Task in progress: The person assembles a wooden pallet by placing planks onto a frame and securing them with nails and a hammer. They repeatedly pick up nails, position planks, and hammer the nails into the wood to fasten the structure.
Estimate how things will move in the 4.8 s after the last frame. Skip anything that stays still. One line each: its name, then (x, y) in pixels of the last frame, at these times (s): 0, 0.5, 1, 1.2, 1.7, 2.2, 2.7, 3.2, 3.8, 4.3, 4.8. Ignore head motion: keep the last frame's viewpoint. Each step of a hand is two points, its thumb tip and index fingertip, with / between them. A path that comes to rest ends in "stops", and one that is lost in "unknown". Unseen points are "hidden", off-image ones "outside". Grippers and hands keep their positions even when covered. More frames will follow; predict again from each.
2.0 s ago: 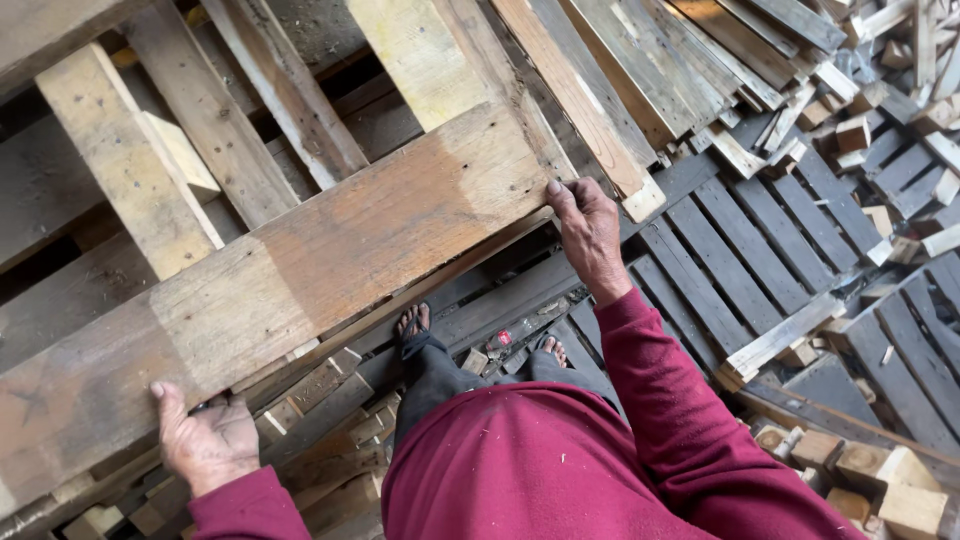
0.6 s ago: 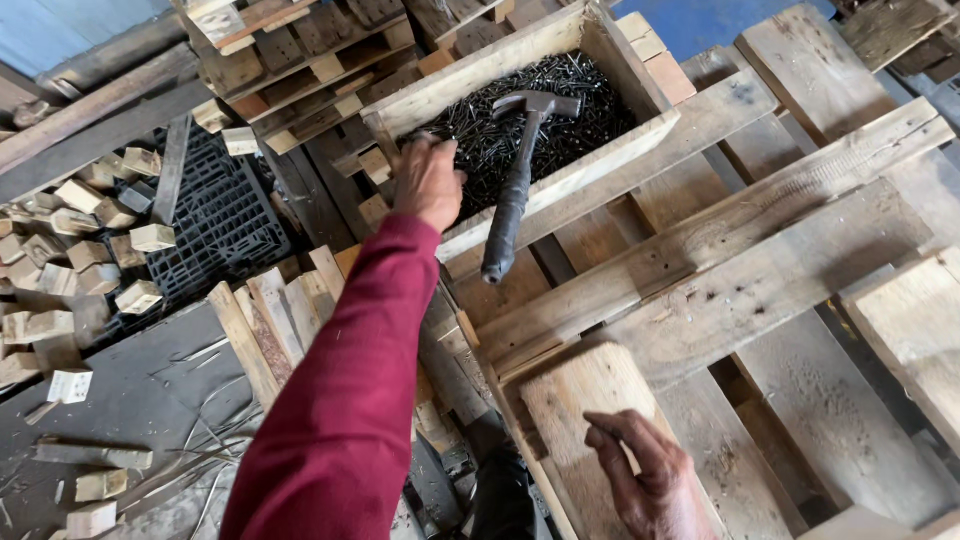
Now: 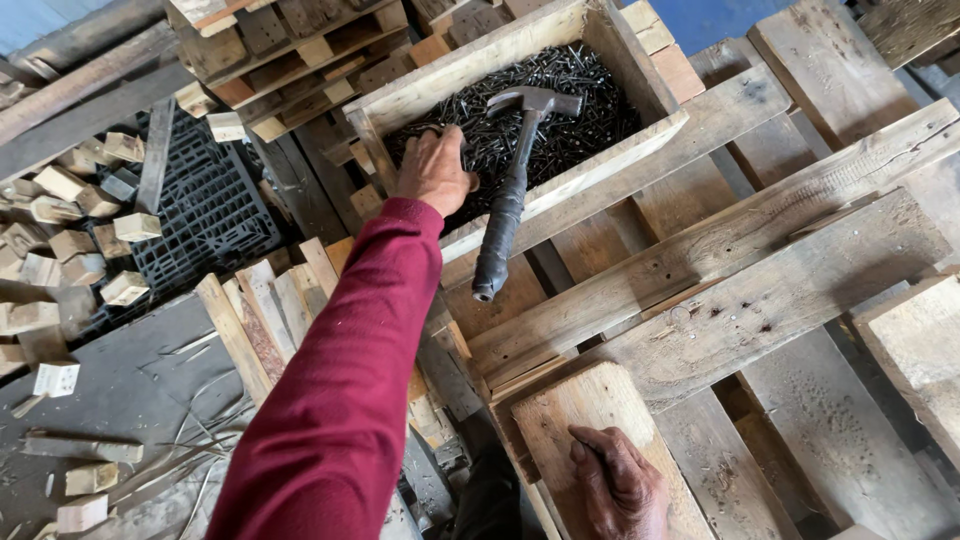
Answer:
wide brown plank with pale patches: (622, 495) (622, 495) (622, 495) (622, 495) (622, 495) (622, 495) (622, 495) (622, 495) (622, 495) (622, 495) outside
handful of dark nails: (435, 132) (435, 115) (446, 133) (451, 129) (452, 140) (505, 231) outside outside outside (585, 531) (516, 448)
left hand: (476, 182)/(455, 144) (457, 120)/(449, 129) (435, 123)/(436, 119) (432, 97)/(456, 113) (442, 99)/(461, 99) (502, 180)/(530, 207) outside outside outside (566, 471)/(595, 491) (525, 450)/(523, 424)
right hand: (577, 449)/(573, 433) (582, 450)/(579, 435) (586, 444)/(582, 429) (591, 443)/(586, 429) (590, 442)/(587, 427) (600, 419)/(585, 412) outside outside outside (756, 507)/(747, 485) (694, 440)/(688, 435)

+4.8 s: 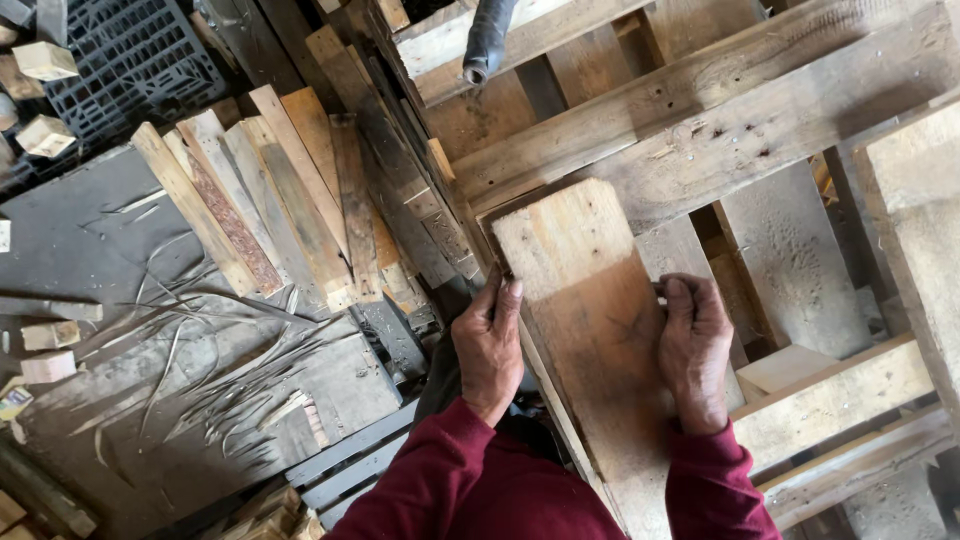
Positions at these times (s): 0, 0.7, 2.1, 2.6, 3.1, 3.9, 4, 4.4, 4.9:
wide brown plank with pale patches: (630, 442) (635, 428) (580, 427) stops
claw hammer with black grip: (489, 30) (489, 30) (771, 85) outside outside outside outside outside outside
handful of dark nails: (502, 285) (482, 287) (577, 287) (658, 532) outside outside outside outside outside
left hand: (513, 285)/(510, 265) (480, 290)/(489, 271) (606, 282)/(601, 288) (687, 525)/(689, 525) outside outside outside outside outside
right hand: (671, 283)/(665, 281) (700, 290)/(690, 282) (691, 210)/(709, 155) outside outside outside outside outside outside

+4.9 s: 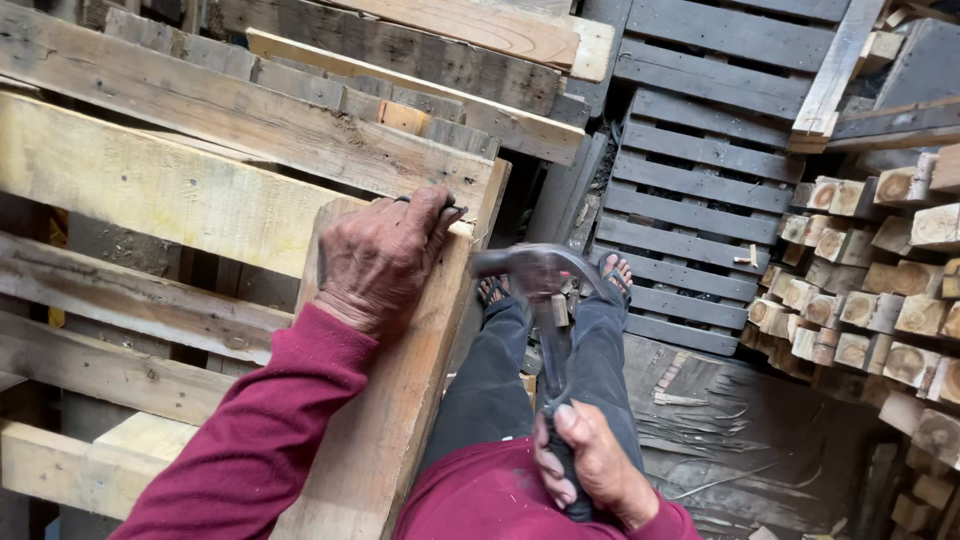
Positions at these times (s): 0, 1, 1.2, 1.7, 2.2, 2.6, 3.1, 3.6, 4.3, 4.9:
claw hammer with black grip: (555, 360) (562, 348) (575, 326) (617, 287) (658, 285) outside outside outside (574, 210) (580, 203)
handful of dark nails: (427, 207) (416, 197) (329, 186) (386, 222) (386, 216) (400, 202) (294, 212) (279, 202) (260, 199) (373, 478)
left hand: (458, 217)/(443, 203) (446, 204)/(434, 193) (402, 184)/(389, 171) (436, 222)/(427, 208) (441, 220)/(438, 201) (398, 188)/(399, 165) (282, 189)/(271, 162) (277, 183)/(256, 152) (261, 171)/(290, 182) (343, 468)/(351, 469)
right hand: (569, 411)/(549, 444) (570, 405)/(554, 424) (581, 404)/(586, 405) (642, 355)/(638, 353) (660, 369)/(648, 354) (927, 482)/(752, 398) unknown

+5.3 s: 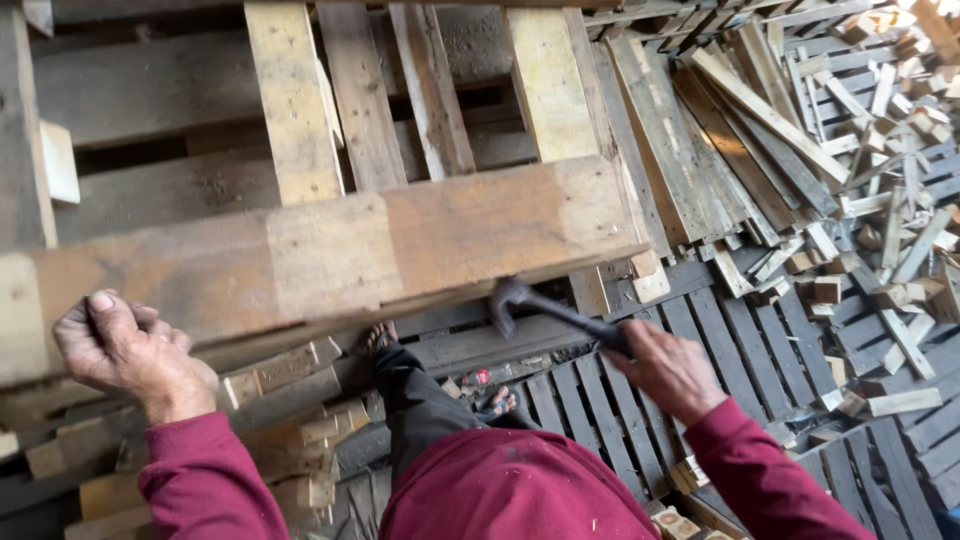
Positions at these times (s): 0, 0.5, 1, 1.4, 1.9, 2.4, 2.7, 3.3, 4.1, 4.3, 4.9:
wide brown plank with pale patches: (322, 262) (322, 262) (322, 262) (278, 261) (258, 251) (250, 231) (255, 228) (248, 238) (277, 245) stops
claw hammer with black grip: (570, 318) (520, 373) (372, 272) (218, 166) (164, 145) (49, 158) (124, 175) (253, 218) (88, 279) (88, 270) (108, 258)
handful of dark nails: (102, 312) (192, 264) (10, 411) (35, 370) (35, 365) (36, 357) (41, 353) (44, 361) (17, 393) outside outside
left hand: (115, 298)/(121, 309) (201, 255)/(209, 252) (3, 379)/(27, 372) (16, 350)/(45, 350) (17, 349)/(22, 342) (25, 345)/(21, 341) (32, 344)/(34, 333) (30, 355)/(55, 337) outside outside outside

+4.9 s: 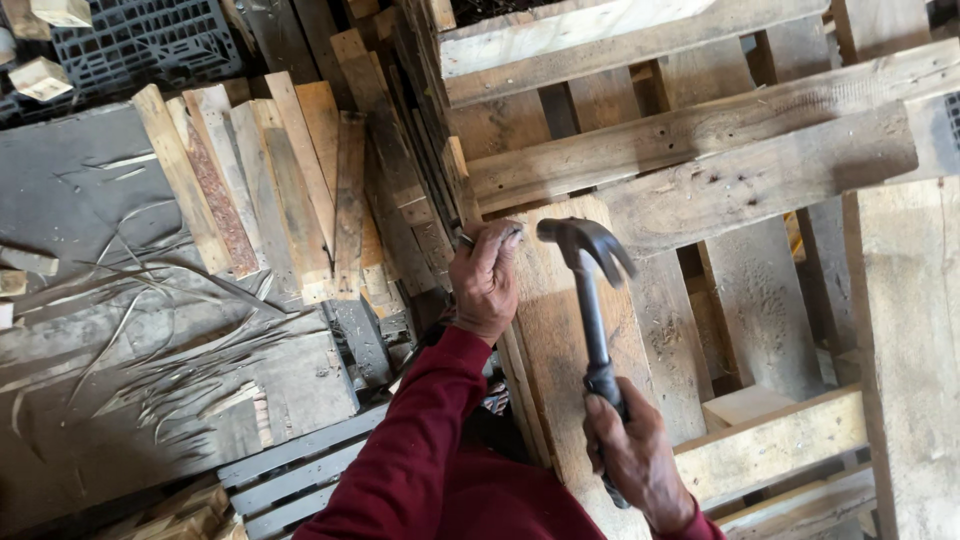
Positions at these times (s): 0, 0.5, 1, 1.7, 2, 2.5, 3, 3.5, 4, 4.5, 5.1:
claw hammer with black grip: (594, 337) (631, 336) (646, 348) (641, 355) (648, 336) (938, 497) (942, 456) outside (935, 392) (599, 307) (662, 329)
handful of dark nails: (474, 240) (475, 239) (480, 259) (507, 305) (511, 301) (506, 291) (504, 289) (504, 290) (505, 286) (491, 295) (491, 303)
left hand: (513, 234)/(514, 227) (515, 233)/(516, 225) (521, 247)/(498, 224) (535, 290)/(519, 259) (533, 286)/(521, 256) (530, 283)/(512, 252) (529, 282)/(512, 252) (529, 282)/(512, 250) (531, 278)/(513, 242) (525, 291)/(509, 278) (523, 305)/(510, 316)
right hand: (598, 402)/(590, 405) (619, 412)/(610, 401) (641, 430)/(621, 426) (637, 420)/(630, 420) (641, 398)/(640, 399) (872, 453)/(792, 420) outside/(887, 402) outside/(888, 403) (855, 393)/(784, 346) (632, 383)/(636, 392) (673, 420)/(660, 419)

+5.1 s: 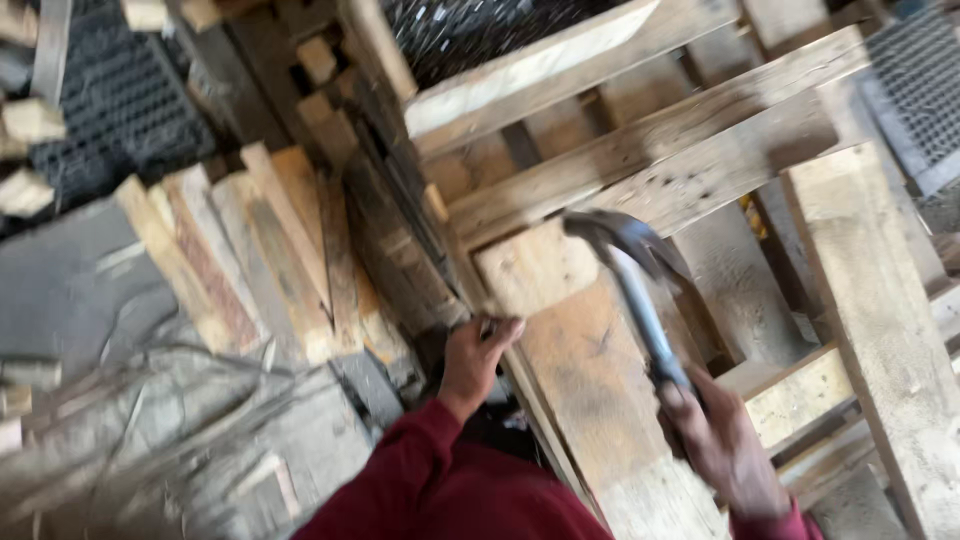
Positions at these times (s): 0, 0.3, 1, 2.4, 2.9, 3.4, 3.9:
claw hammer with black grip: (645, 322) (624, 508) outside outside (511, 529) outside outside
handful of dark nails: (487, 327) (578, 336) hidden (685, 404) (679, 404) (655, 409) (626, 505)
left hand: (516, 324)/(507, 336) (607, 344)/(584, 348) (659, 389)/(626, 375) (696, 430)/(667, 412) (684, 433)/(659, 416) (680, 373)/(684, 400) (656, 485)/(673, 496)
right hand: (670, 403)/(660, 405) outside outside outside outside outside outside

